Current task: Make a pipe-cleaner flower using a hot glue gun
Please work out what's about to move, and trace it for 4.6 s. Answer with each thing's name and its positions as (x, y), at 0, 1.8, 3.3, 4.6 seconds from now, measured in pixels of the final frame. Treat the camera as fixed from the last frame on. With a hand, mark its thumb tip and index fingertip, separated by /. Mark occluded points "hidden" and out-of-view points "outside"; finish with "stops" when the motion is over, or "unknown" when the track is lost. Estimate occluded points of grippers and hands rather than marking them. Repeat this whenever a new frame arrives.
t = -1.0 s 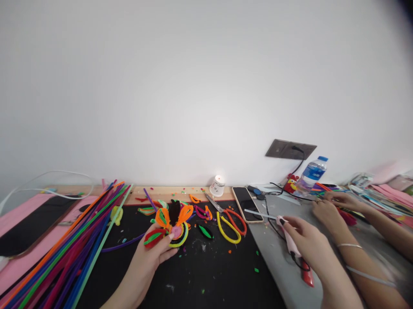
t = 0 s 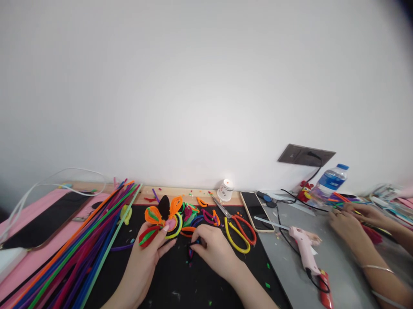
multicolored pipe-cleaner flower: (168, 224) (175, 232) (175, 234) (181, 240)
purple and blue pipe-cleaner petal: (191, 251) (204, 242) (207, 227) (200, 237)
left hand: (169, 225)/(165, 221) (181, 230)/(172, 228) (182, 230)/(175, 225) (186, 235)/(179, 231)
right hand: (196, 244)/(192, 244) (201, 242)/(204, 243) (204, 225)/(204, 230) (200, 238)/(208, 238)

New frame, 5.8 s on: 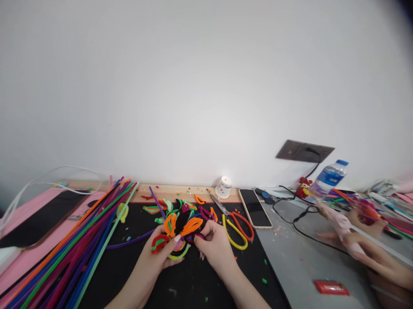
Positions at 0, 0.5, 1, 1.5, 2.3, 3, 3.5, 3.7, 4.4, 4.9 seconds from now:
multicolored pipe-cleaner flower: (177, 238) (176, 237) (177, 238) (171, 232) (167, 230) (172, 234) (167, 229) stops
purple and blue pipe-cleaner petal: (197, 236) (195, 235) (195, 241) (187, 233) (184, 230) (186, 236) (179, 228) stops
magenta pipe-cleaner petal: (205, 212) (205, 212) (205, 212) (205, 212) (205, 213) (192, 248) (183, 244) stops
left hand: (183, 234)/(176, 230) (181, 233)/(173, 231) (183, 235)/(176, 230) (176, 231)/(170, 224) (174, 227)/(165, 224) (177, 233)/(176, 216) (172, 227)/(168, 212) (170, 227)/(168, 214) (171, 228)/(170, 217) (171, 227)/(167, 221)
right hand: (194, 238)/(204, 237) (193, 237)/(197, 241) (195, 239)/(196, 251) (205, 226)/(205, 238) (213, 219)/(207, 219) (188, 256)/(193, 247) (205, 220)/(206, 226) (224, 211)/(212, 216) (208, 225)/(207, 236) (234, 207)/(232, 210)

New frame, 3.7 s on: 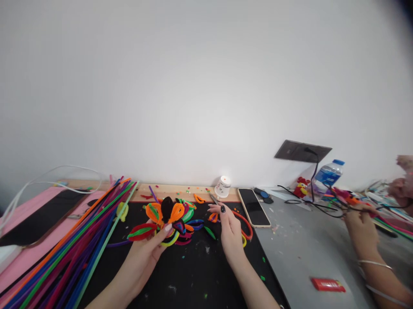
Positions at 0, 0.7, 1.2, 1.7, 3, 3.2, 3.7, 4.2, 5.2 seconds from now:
multicolored pipe-cleaner flower: (166, 227) (167, 228) (166, 227) (166, 227) (166, 225) (169, 227) (175, 230) stops
purple and blue pipe-cleaner petal: (179, 227) (179, 227) (178, 226) (179, 226) (181, 217) (184, 216) (189, 222) (191, 224) (190, 226)
magenta pipe-cleaner petal: (183, 240) (183, 240) (183, 240) (183, 240) (198, 228) (198, 226) (193, 231) (194, 233) (191, 237)
left hand: (170, 225)/(168, 213) (171, 226)/(169, 215) (170, 225)/(167, 220) (170, 226)/(167, 220) (169, 224)/(169, 220) (172, 228)/(169, 220) (180, 232)/(173, 223) (182, 234)/(173, 224) (181, 236)/(173, 225)
right hand: (223, 209)/(212, 215) (207, 223)/(206, 234) (232, 206)/(231, 208) (239, 201)/(221, 192) (203, 222)/(202, 218) (198, 227)/(204, 226) (197, 234)/(205, 233) (196, 236)/(204, 235) (195, 240)/(201, 241)

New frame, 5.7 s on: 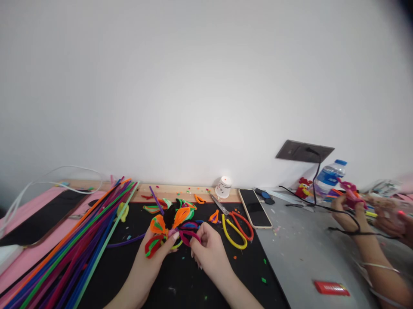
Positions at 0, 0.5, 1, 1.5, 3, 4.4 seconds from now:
purple and blue pipe-cleaner petal: (188, 226) (188, 228) (189, 229) (188, 230) (174, 212) (176, 214)
magenta pipe-cleaner petal: (189, 238) (187, 240) (188, 242) (188, 242) (185, 213) (186, 214)
left hand: (179, 232)/(170, 220) (179, 233)/(171, 221) (180, 234)/(173, 219) (181, 234)/(175, 221) (170, 229)/(168, 220) (174, 233)/(172, 224)
right hand: (193, 240)/(198, 242) (192, 240)/(196, 249) (192, 243)/(197, 252) (191, 244)/(197, 251) (225, 216)/(221, 212) unknown

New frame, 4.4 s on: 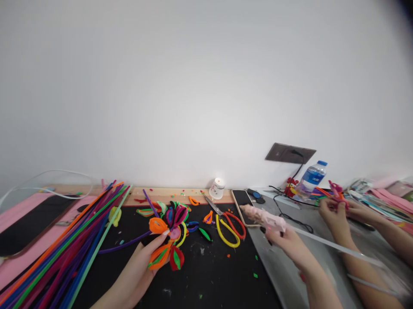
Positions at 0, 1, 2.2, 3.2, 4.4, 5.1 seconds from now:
pink hot glue gun: hidden (211, 235) (213, 237) (212, 238) (210, 240) (220, 237)
multicolored pipe-cleaner flower: (174, 233) (180, 241) (180, 240) (180, 239) (179, 238) (186, 233)
purple and blue pipe-cleaner petal: (170, 216) (180, 224) (179, 223) (181, 224) (180, 223) (184, 219)
magenta pipe-cleaner petal: (181, 215) (190, 225) (189, 223) (191, 223) (191, 223) (194, 219)
left hand: (169, 234)/(167, 226) (176, 236)/(175, 229) (178, 235)/(175, 229) (178, 234)/(175, 229) (175, 234)/(173, 225) (174, 234)/(172, 224)

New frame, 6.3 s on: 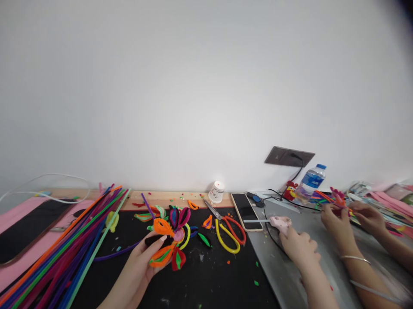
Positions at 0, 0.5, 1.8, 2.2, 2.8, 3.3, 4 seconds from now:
multicolored pipe-cleaner flower: (178, 235) (161, 224) (175, 237) (177, 242) (177, 245) stops
purple and blue pipe-cleaner petal: (174, 217) (151, 210) (172, 221) (173, 226) (174, 228) stops
magenta pipe-cleaner petal: (185, 217) (163, 206) (182, 220) (184, 226) stops
left hand: (168, 236)/(167, 230) (153, 230)/(149, 220) (171, 238)/(165, 227) (175, 242)/(170, 236) (177, 241)/(174, 239) (180, 245)/(176, 242) (181, 245)/(179, 242)
right hand: (285, 232)/(288, 231) (219, 225)/(214, 225) (200, 227)/(198, 220) (196, 231)/(199, 229) (193, 234)/(201, 234) (195, 236)/(200, 238) (192, 236)/(195, 247)

